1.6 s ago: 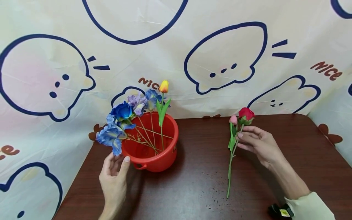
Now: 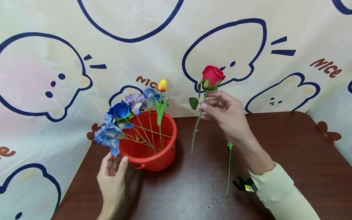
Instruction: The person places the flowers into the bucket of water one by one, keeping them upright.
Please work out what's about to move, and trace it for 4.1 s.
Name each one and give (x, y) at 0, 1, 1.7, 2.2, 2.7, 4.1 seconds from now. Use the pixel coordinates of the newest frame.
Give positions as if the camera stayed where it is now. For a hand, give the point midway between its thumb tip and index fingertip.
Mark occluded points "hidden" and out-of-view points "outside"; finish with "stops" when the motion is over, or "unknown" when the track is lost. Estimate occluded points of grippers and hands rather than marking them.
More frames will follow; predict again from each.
red rose: (204, 99) (181, 91) (174, 99) (172, 103) (166, 105) (148, 117)
right hand: (200, 101) (177, 92) (170, 99) (167, 103) (161, 105) (144, 118)

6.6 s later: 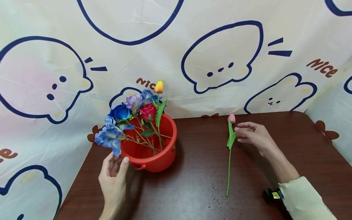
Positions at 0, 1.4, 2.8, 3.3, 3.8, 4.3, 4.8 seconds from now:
pink tulip: (230, 147) (231, 145) (210, 122) (201, 105) (190, 93) (175, 91) (170, 98)
right hand: (233, 127) (227, 139) (208, 115) (200, 101) (188, 88) (175, 83) (169, 91)

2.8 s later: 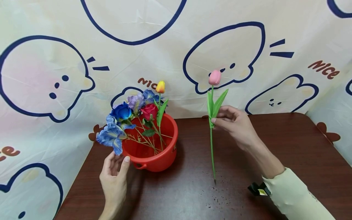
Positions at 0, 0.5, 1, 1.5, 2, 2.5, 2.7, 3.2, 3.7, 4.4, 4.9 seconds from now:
pink tulip: (211, 122) (202, 105) (192, 93) (177, 91) (171, 98) (166, 109) (161, 115) (148, 126) (143, 130) (146, 129) (146, 129)
right hand: (209, 116) (201, 101) (190, 88) (176, 83) (171, 91) (163, 102) (158, 107) (145, 123) (139, 127) (149, 122) (184, 123)

